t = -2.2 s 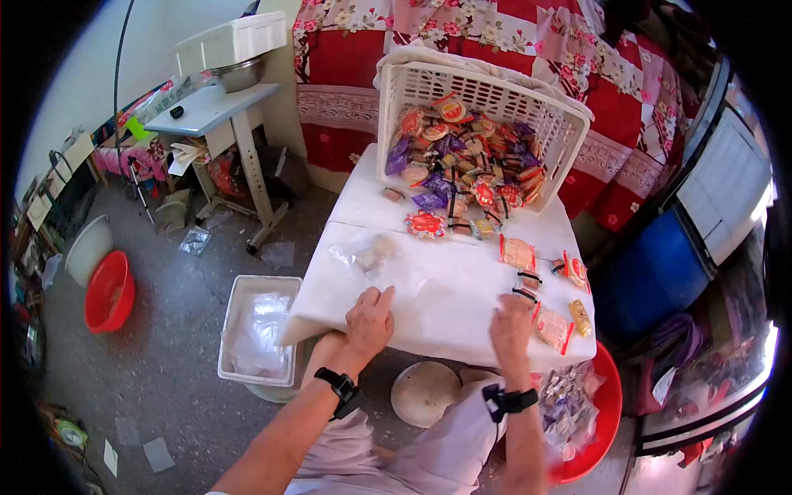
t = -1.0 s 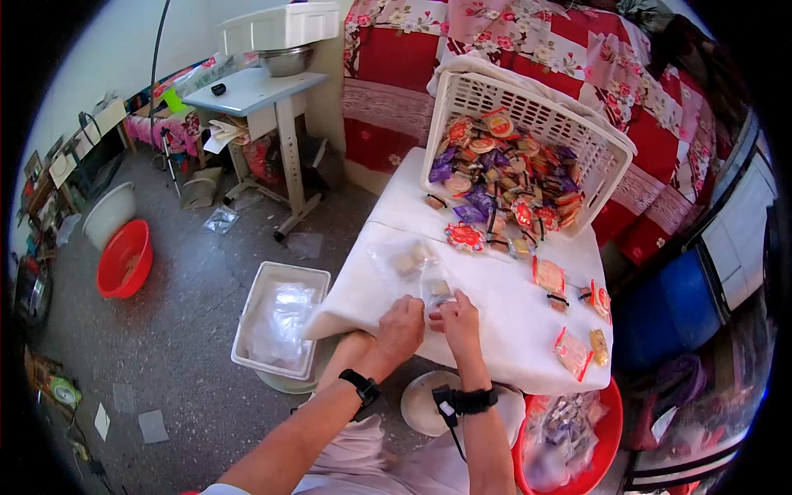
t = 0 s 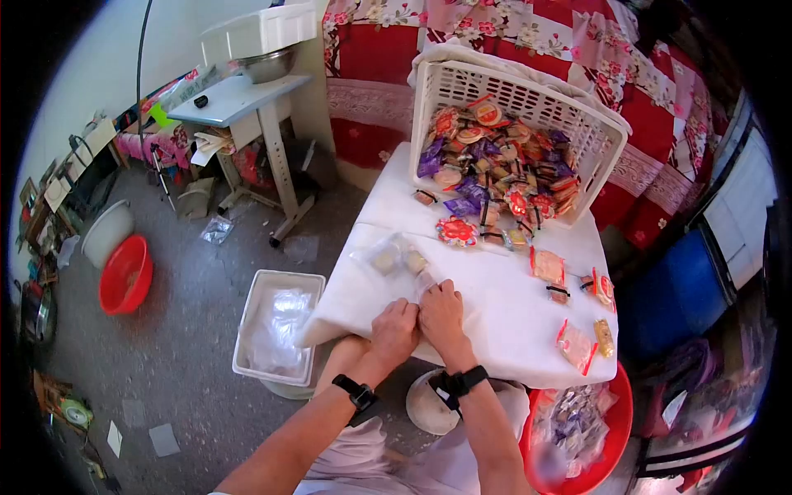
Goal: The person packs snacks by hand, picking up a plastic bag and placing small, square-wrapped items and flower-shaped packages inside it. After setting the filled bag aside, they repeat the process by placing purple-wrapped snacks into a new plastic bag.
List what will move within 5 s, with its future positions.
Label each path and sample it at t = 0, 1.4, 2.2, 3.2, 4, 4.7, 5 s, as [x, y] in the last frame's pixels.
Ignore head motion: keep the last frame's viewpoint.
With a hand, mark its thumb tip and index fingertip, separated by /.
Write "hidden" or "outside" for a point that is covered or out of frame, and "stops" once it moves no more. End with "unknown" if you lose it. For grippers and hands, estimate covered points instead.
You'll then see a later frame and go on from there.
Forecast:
small square wrapped snack: [558, 293] [452, 323] [406, 287] hidden hidden hidden hidden
left hand: [414, 317]/[414, 313] [411, 310]/[411, 308] [411, 317]/[409, 310] [407, 315]/[406, 299] [410, 308]/[397, 277] [422, 297]/[404, 263] [425, 295]/[411, 256]
right hand: [423, 303]/[425, 298] [455, 328]/[454, 334] [425, 296]/[425, 306] [414, 309]/[414, 304] [470, 304]/[466, 298] [471, 314]/[468, 303] [477, 305]/[475, 303]

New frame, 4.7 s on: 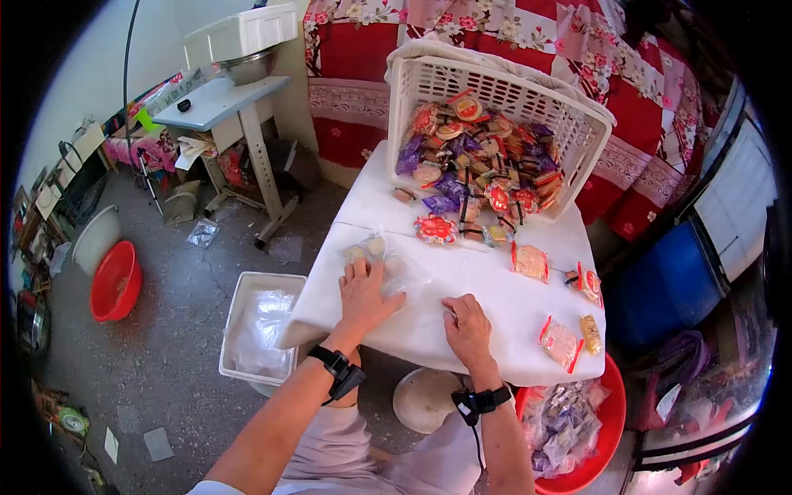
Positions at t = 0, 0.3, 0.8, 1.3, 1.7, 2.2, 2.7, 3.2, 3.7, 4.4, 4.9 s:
clear plastic bag with square snacks: [381, 262] [379, 260] [371, 252] [371, 257] [377, 274] [373, 271] [375, 270] [378, 271] [420, 329] [498, 453] [562, 453]
small square wrapped snack: [572, 277] [572, 277] hidden hidden hidden [411, 306] [394, 286] [396, 287] [439, 362] hidden hidden
left hand: [399, 296]/[380, 262] [402, 294]/[387, 254] [409, 297]/[398, 260] [403, 297]/[395, 267] [391, 311]/[385, 309] [389, 307]/[383, 307] [388, 310]/[385, 306] [400, 323]/[397, 311] [404, 374]/[404, 374] [438, 480]/[447, 462] [387, 435]/[392, 422]
right hand: [449, 312]/[446, 301] [455, 303]/[453, 301] [551, 270]/[568, 268] [517, 300]/[528, 292] [495, 320]/[503, 314] [423, 290]/[428, 294] [416, 285]/[420, 284] [427, 282]/[433, 284] [452, 358]/[457, 357] [516, 454]/[518, 431] [548, 467]/[550, 464]

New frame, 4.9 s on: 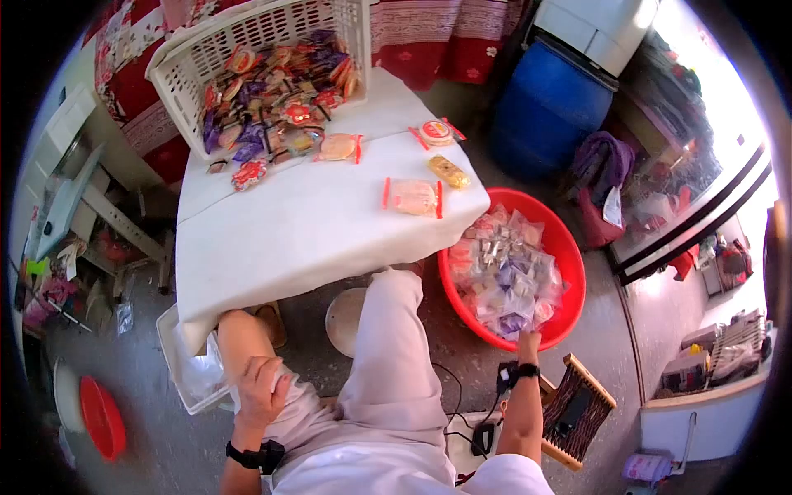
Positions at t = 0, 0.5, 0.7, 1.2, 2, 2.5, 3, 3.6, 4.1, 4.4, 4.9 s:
clear plastic bag: hidden hidden hidden hidden [192, 349] [146, 337] [236, 249] [234, 259] [229, 260] [215, 233] [218, 248]
left hand: [287, 374]/[281, 359] [225, 372]/[221, 367] [213, 379]/[209, 375] [204, 373]/[193, 365] [205, 368]/[199, 371] [136, 334]/[140, 341] [260, 258]/[248, 250] [213, 265]/[195, 253] [224, 281]/[226, 275] [165, 238]/[170, 232] [231, 268]/[219, 259]
right hand: [521, 323]/[522, 319] [401, 254]/[397, 256] [292, 223]/[294, 218] [296, 208]/[295, 204] stops

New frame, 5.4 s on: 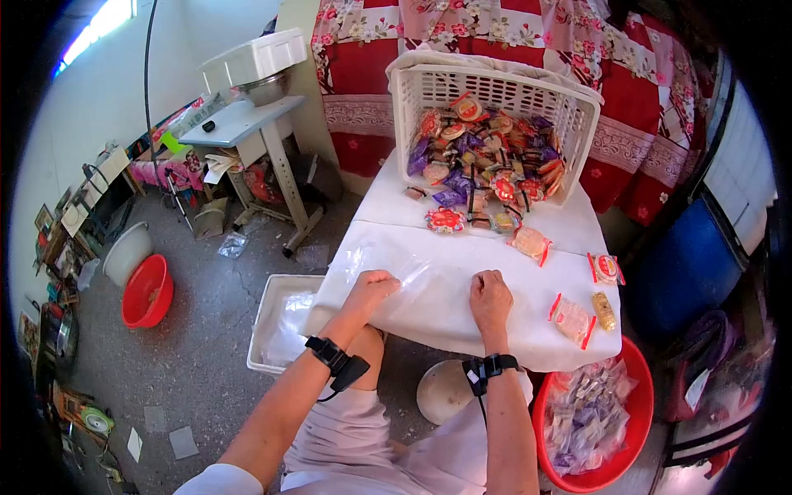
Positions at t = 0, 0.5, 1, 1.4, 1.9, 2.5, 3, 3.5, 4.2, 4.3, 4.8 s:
round cracker packet with red ends: [572, 319] [572, 319] [572, 319] [572, 319] [572, 319] [572, 319] [566, 318] [457, 346] [443, 300] [437, 295] [418, 254]
clear plastic bag: [402, 272] [404, 268] [414, 267] [420, 265] [425, 270] [438, 270] [437, 273] [430, 274] [422, 276] [421, 275] [417, 261]
left hand: [397, 282]/[397, 287] [405, 282]/[405, 290] [403, 283]/[400, 289] [397, 283]/[395, 283] [400, 281]/[394, 273] [413, 295]/[415, 285] [415, 294]/[414, 284] [417, 293]/[411, 282] [417, 295]/[413, 284] [416, 295]/[412, 283] [414, 299]/[416, 272]
right hand: [478, 276]/[480, 277] [419, 276]/[418, 288] [422, 276]/[423, 290] [421, 281]/[427, 288] [451, 266]/[438, 280] [459, 305]/[469, 285] [557, 346]/[570, 314] [477, 339]/[474, 343] [460, 311]/[453, 309] [452, 306]/[445, 306] [454, 280]/[437, 278]

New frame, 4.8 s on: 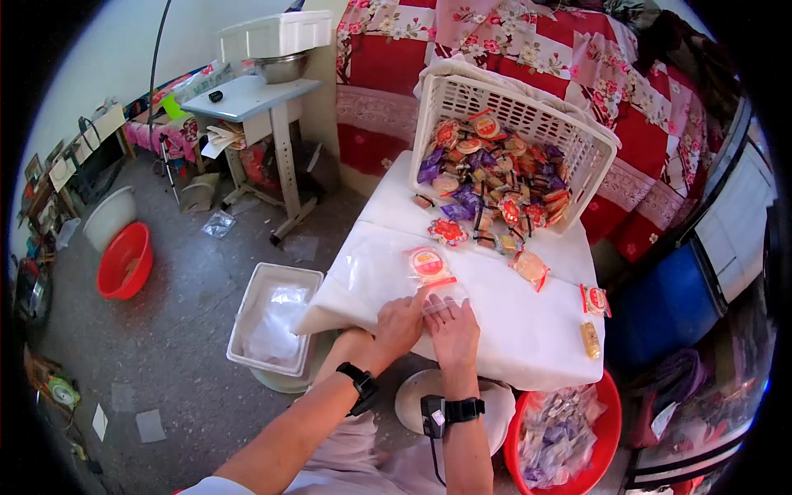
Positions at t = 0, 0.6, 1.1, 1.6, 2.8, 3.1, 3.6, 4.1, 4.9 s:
round cracker packet with red ends: [428, 266] [422, 261] [422, 261] [422, 261] [403, 258] [401, 261] [424, 297] [503, 382] hidden
round cracker packet with red ends: [531, 269] [531, 269] [518, 278] [464, 340] [417, 271] [416, 274] [438, 308] [518, 404] [601, 414]
clear plastic bag: [427, 273] [428, 278] [428, 277] [427, 275] [410, 272] [411, 273] [434, 309] [508, 405] [596, 420]
clear plastic bag: [364, 270] [364, 270] [364, 270] [364, 270] [364, 270] [364, 270] [364, 270] [388, 282] [385, 272]
left hand: [419, 310]/[425, 284] [419, 313]/[422, 298] [419, 312]/[422, 299] [422, 305]/[418, 291] [424, 307]/[430, 283] [422, 307]/[426, 292] [436, 352]/[440, 335] [412, 285]/[408, 261] [412, 297]/[409, 273]
right hand: [461, 297]/[444, 293] [507, 285]/[515, 280] [514, 294]/[528, 277] [487, 338]/[479, 342] [440, 296]/[435, 293] [468, 308]/[464, 307] [463, 319]/[441, 315] [548, 417]/[540, 404] [600, 429]/[599, 422]

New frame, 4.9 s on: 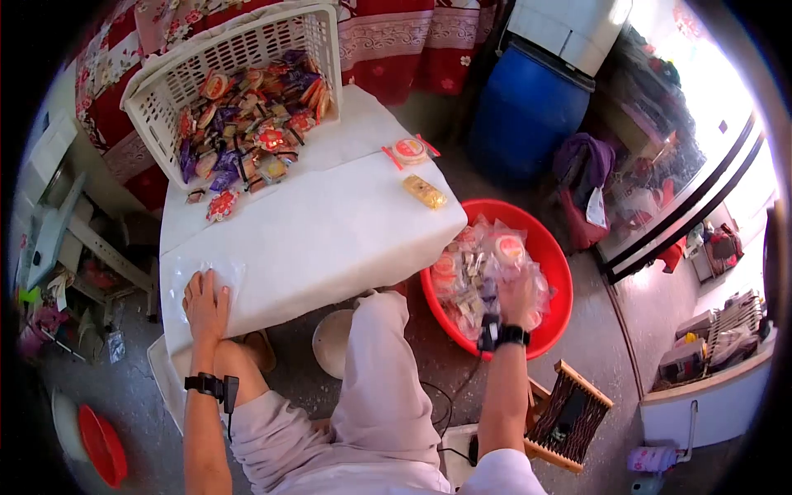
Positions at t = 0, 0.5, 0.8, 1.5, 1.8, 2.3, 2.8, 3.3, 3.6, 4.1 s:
clear plastic bag: [208, 280] [210, 286] [207, 287] [225, 267] [225, 276] [229, 280] [221, 272] [227, 276] [209, 261] [210, 266]
left hand: [222, 288]/[208, 270] [224, 289]/[209, 271] [223, 290]/[209, 273] [200, 288]/[186, 273] [228, 300]/[216, 298] [221, 299]/[222, 295] [199, 294]/[201, 296] [214, 313]/[211, 304] [187, 303]/[181, 300] [198, 303]/[192, 300]
right hand: [520, 263]/[514, 257] [445, 274]/[437, 276] [364, 235]/[355, 238] [214, 279]/[222, 286] [211, 277]/[223, 287] [213, 284]/[219, 292] [223, 282]/[232, 291] [225, 265]/[231, 258] [227, 259]/[236, 266] [242, 202]/[249, 191]

